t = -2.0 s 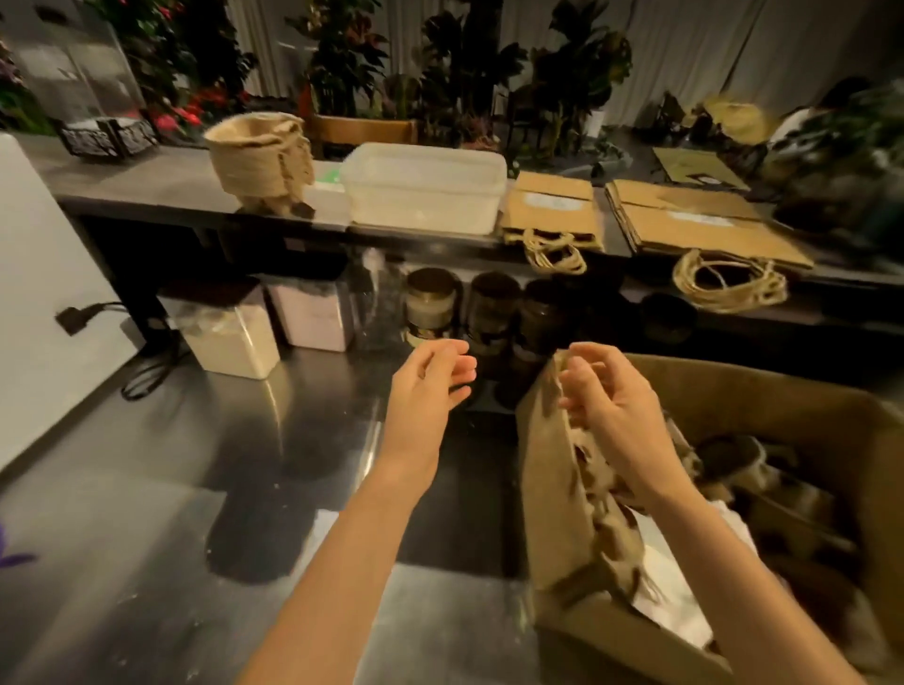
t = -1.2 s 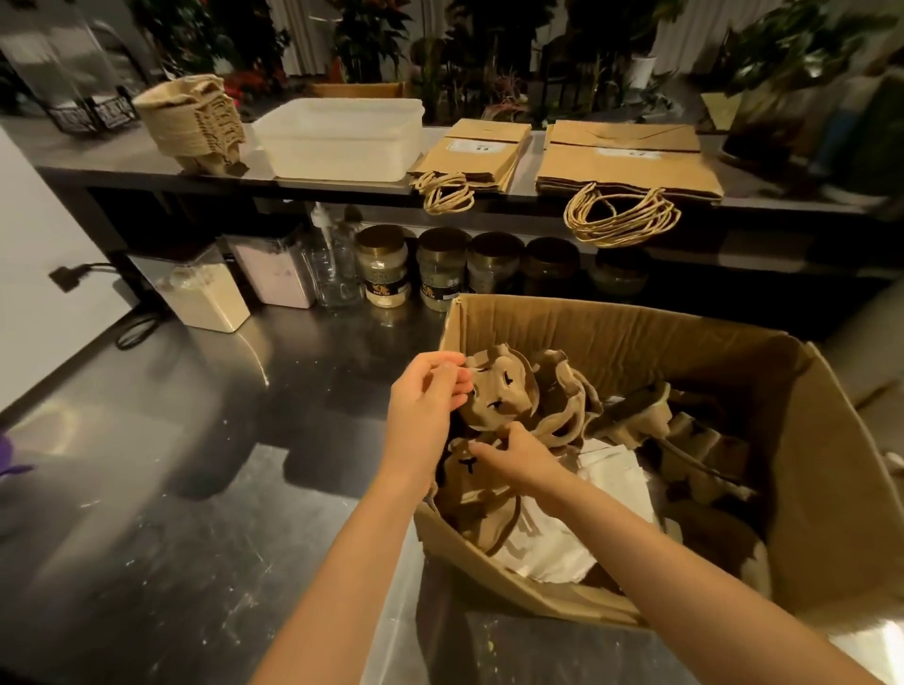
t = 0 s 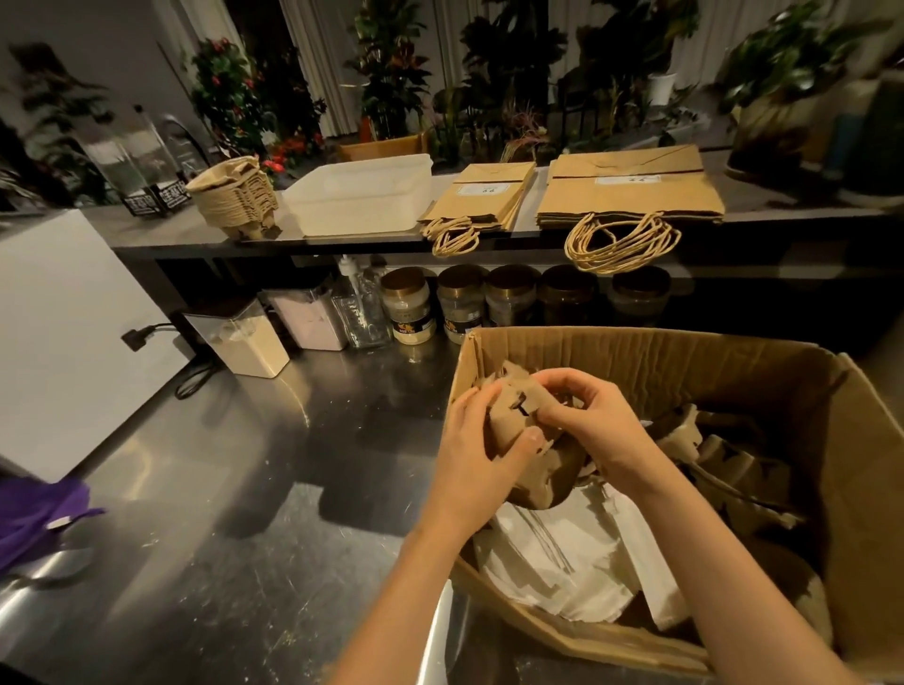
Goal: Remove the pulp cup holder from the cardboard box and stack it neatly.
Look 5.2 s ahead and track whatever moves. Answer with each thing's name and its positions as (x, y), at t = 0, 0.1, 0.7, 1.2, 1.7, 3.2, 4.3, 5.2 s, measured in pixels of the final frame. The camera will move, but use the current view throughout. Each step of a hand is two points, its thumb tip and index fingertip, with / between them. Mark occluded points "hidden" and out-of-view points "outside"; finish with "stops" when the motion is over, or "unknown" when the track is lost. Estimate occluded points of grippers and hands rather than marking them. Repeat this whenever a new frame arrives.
brown pulp cup holder: (528, 449) (531, 452) (490, 407) (498, 406) (497, 404) (486, 438) (497, 438) (502, 428)
brown pulp cup holder: (533, 431) (535, 436) (586, 432) (584, 374) (556, 349) (504, 407) (501, 418) (505, 416)
brown pulp cup holder: hidden hidden hidden hidden hidden hidden (616, 426) (607, 378)
left hand: (539, 427)/(507, 379) (537, 421)/(504, 378) (455, 397)/(487, 383) (456, 392)/(510, 393) (466, 397)/(513, 396) (443, 398)/(504, 399) (469, 399)/(506, 387) (480, 407)/(496, 389)
right hand: (530, 405)/(524, 388) (528, 398)/(526, 386) (605, 360)/(587, 371) (653, 319)/(605, 346) (565, 380)/(555, 366) (533, 459)/(488, 450) (601, 389)/(617, 385) (631, 390)/(640, 375)

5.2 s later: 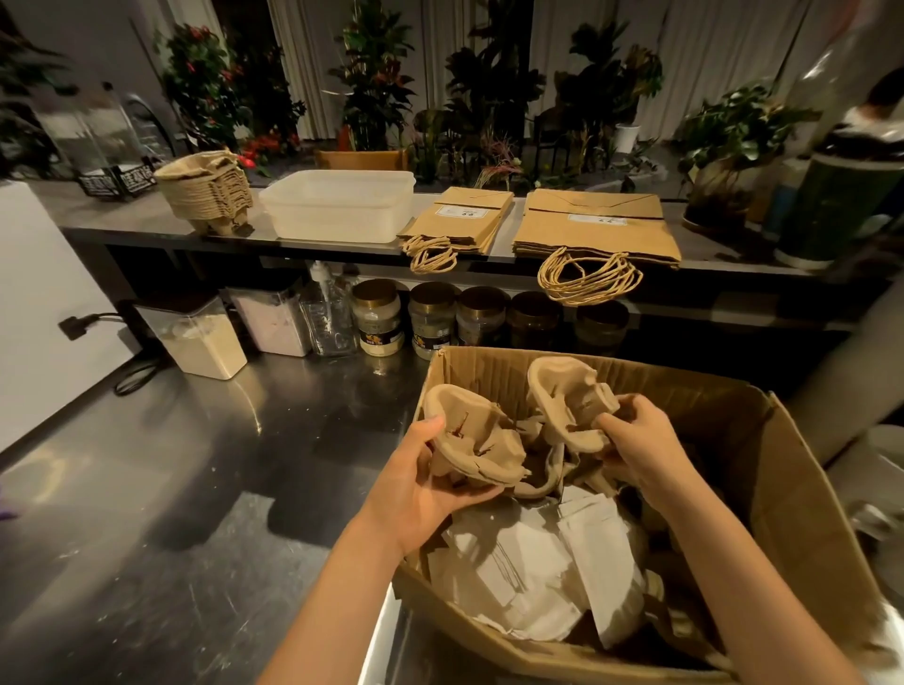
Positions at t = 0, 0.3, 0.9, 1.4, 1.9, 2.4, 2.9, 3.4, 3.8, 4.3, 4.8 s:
brown pulp cup holder: (470, 445) (462, 454) (466, 457) (468, 456) (468, 454) (485, 457) (486, 460) (468, 447) stops
brown pulp cup holder: (475, 434) (453, 437) hidden hidden hidden hidden hidden hidden hidden hidden hidden
brown pulp cup holder: (571, 403) (503, 421) (468, 437) (470, 437) (468, 436) (460, 443) hidden hidden hidden hidden hidden
brown pulp cup holder: (540, 463) (540, 463) (540, 463) (542, 456) (570, 423) (527, 414) (487, 439) (467, 426) (470, 426) (473, 427) (460, 428)
brown pulp cup holder: hidden hidden hidden hidden hidden hidden hidden (545, 465) (553, 454) (552, 455) (527, 412)
left hand: (451, 422)/(467, 406) (458, 425)/(466, 404) (459, 436)/(458, 399) (462, 435)/(459, 400) (460, 433)/(455, 399) (447, 416)/(472, 405) (469, 441)/(480, 421) (464, 435)/(458, 403) (464, 438)/(459, 407) (467, 432)/(464, 403) (475, 427)/(464, 396)
right hand: (592, 416)/(600, 401) (523, 425)/(529, 399) (549, 416)/(572, 395) (569, 449)/(577, 423) (606, 397)/(612, 387) (581, 393)/(561, 376) (519, 399)/(500, 379) (556, 456)/(567, 427) (568, 449)/(582, 420) (558, 446)/(562, 433) (536, 394)/(529, 384)

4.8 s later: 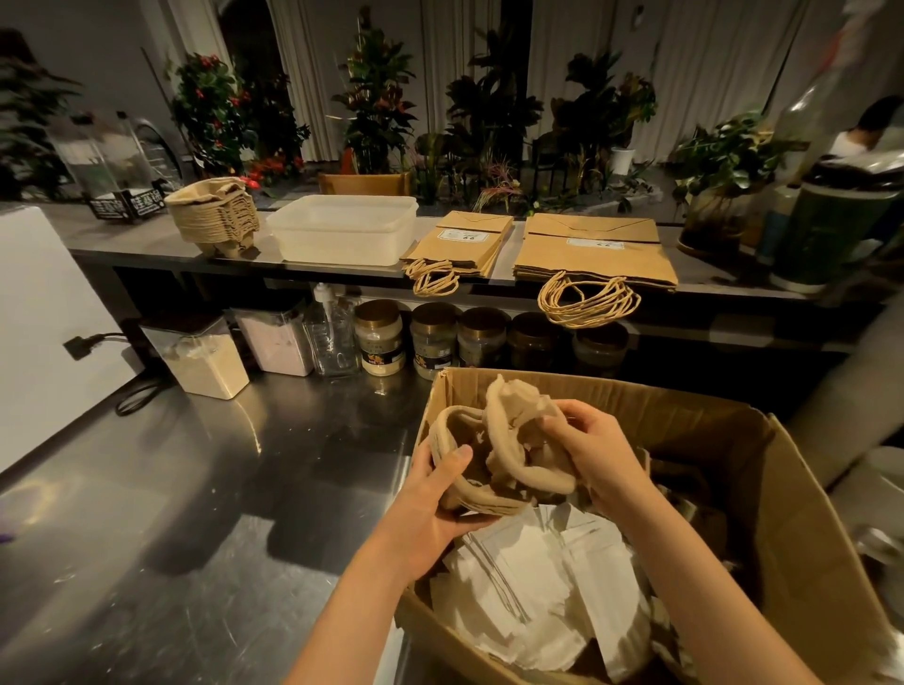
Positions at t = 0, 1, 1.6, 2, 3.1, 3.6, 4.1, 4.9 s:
brown pulp cup holder: (477, 472) (480, 478) (465, 470) (464, 469) (480, 470) (494, 489) (418, 447) (452, 474)
brown pulp cup holder: (530, 435) (492, 440) (465, 446) (464, 446) (480, 451) hidden hidden hidden
brown pulp cup holder: hidden hidden (547, 470) (548, 475) (567, 385) (495, 465) (416, 420) (451, 449)
brown pulp cup holder: hidden hidden hidden hidden hidden hidden (475, 503) (550, 446)
left hand: (478, 451)/(467, 419) (454, 435)/(463, 427) (449, 449)/(448, 426) (450, 447)/(445, 422) (455, 429)/(461, 424) (460, 440)/(482, 440) (388, 411)/(406, 396) (422, 441)/(426, 416)
right hand: (538, 417)/(532, 407) (528, 434)/(535, 467) (544, 417)/(549, 458) (551, 480)/(569, 443) (586, 368)/(582, 354) (494, 411)/(478, 394) (484, 474)/(514, 472) (566, 421)/(567, 417)

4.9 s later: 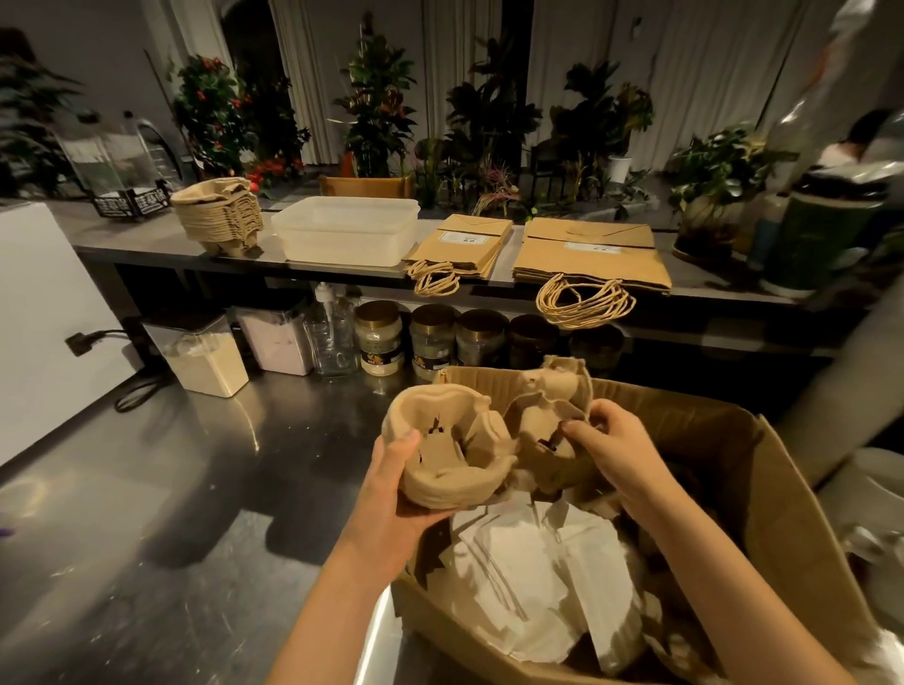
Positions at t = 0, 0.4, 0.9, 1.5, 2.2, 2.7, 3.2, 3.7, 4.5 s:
brown pulp cup holder: (451, 466) (468, 473) (483, 497) (474, 492) (467, 489) (472, 499) (477, 496) (484, 513) (486, 495)
brown pulp cup holder: (449, 442) (467, 452) hidden hidden hidden hidden hidden hidden hidden
brown pulp cup holder: (545, 442) (557, 406) (475, 452) (479, 463) (486, 461) (483, 485) hidden hidden hidden
brown pulp cup holder: (561, 386) (580, 321) (497, 411) (507, 393) (522, 369) (487, 437) (485, 466) stops
left hand: (422, 433)/(425, 411) (448, 443)/(453, 431) (450, 453)/(479, 445) (444, 453)/(468, 438) (434, 450)/(460, 440) (443, 457)/(492, 450) (448, 450)/(486, 456) (420, 440)/(493, 455) (452, 455)/(472, 448)
right hand: (561, 418)/(562, 414) (575, 374)/(582, 352) (479, 450)/(478, 443) (523, 430)/(513, 414) (558, 416)/(533, 396) (549, 477)/(504, 464) (506, 489)/(478, 463) (535, 455)/(510, 460) (655, 494)/(664, 453)

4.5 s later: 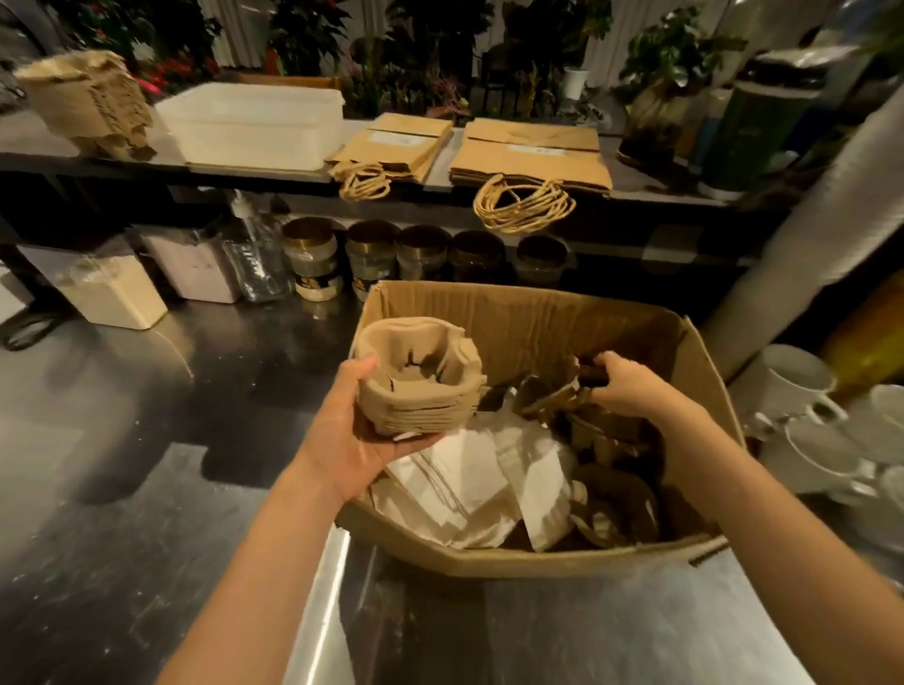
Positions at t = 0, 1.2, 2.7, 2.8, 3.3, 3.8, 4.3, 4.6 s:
brown pulp cup holder: (544, 398) (560, 390) (534, 361) (521, 346) (516, 299) (432, 339) (426, 341) (434, 348)
brown pulp cup holder: hidden (598, 385) (577, 290) (567, 275) (597, 236) (484, 240) (472, 228) (464, 261)
right hand: (586, 393)/(596, 357) (583, 418)/(577, 386) (542, 332)/(550, 319) (532, 319)/(540, 308) (551, 262)/(553, 257) (485, 272)/(470, 285) (487, 300)/(475, 280) (493, 310)/(478, 289)

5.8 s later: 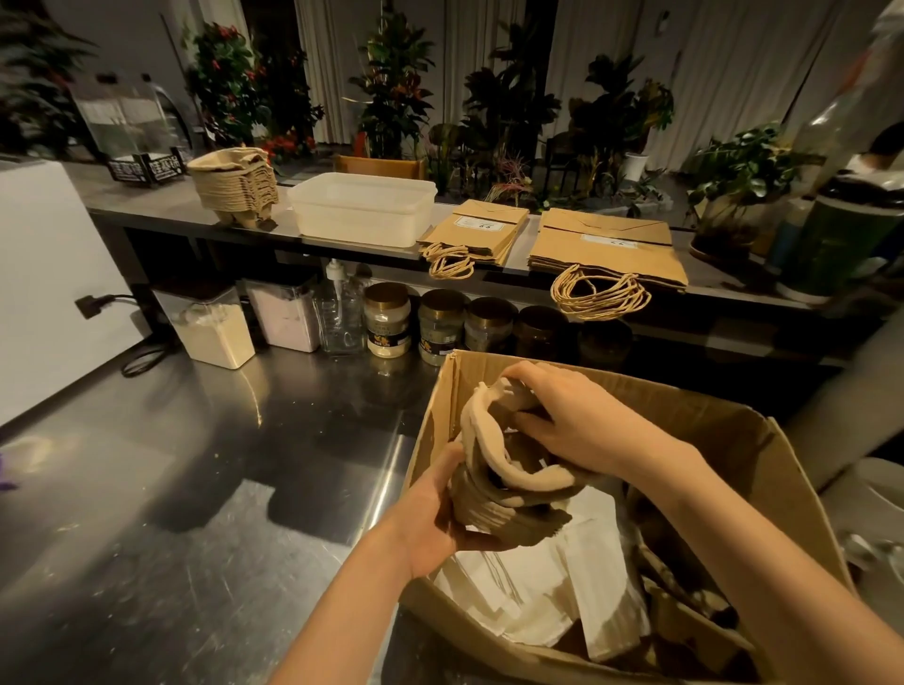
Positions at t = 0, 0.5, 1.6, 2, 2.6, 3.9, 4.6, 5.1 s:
brown pulp cup holder: (508, 511) (496, 476) (504, 489) (505, 489) (462, 456) (488, 493) (508, 491) (503, 488)
brown pulp cup holder: (517, 443) (535, 396) (508, 456) (508, 457) (465, 425) hidden hidden hidden
brown pulp cup holder: (692, 628) (692, 628) (692, 628) (689, 580) (675, 541) (520, 377) (550, 376) (512, 429)
left hand: (468, 442)/(503, 454) (469, 424)/(486, 426) (483, 438)/(494, 431) (485, 437)/(495, 431) (431, 418)/(455, 409) (479, 438)/(497, 446) (465, 436)/(493, 436) (448, 430)/(494, 443)
right hand: (510, 409)/(493, 372) (536, 396)/(547, 351) (662, 603)/(662, 544) (685, 610)/(670, 583) (667, 535)/(646, 522) (497, 465)/(479, 434) (582, 393)/(563, 363) (568, 476)/(518, 414)

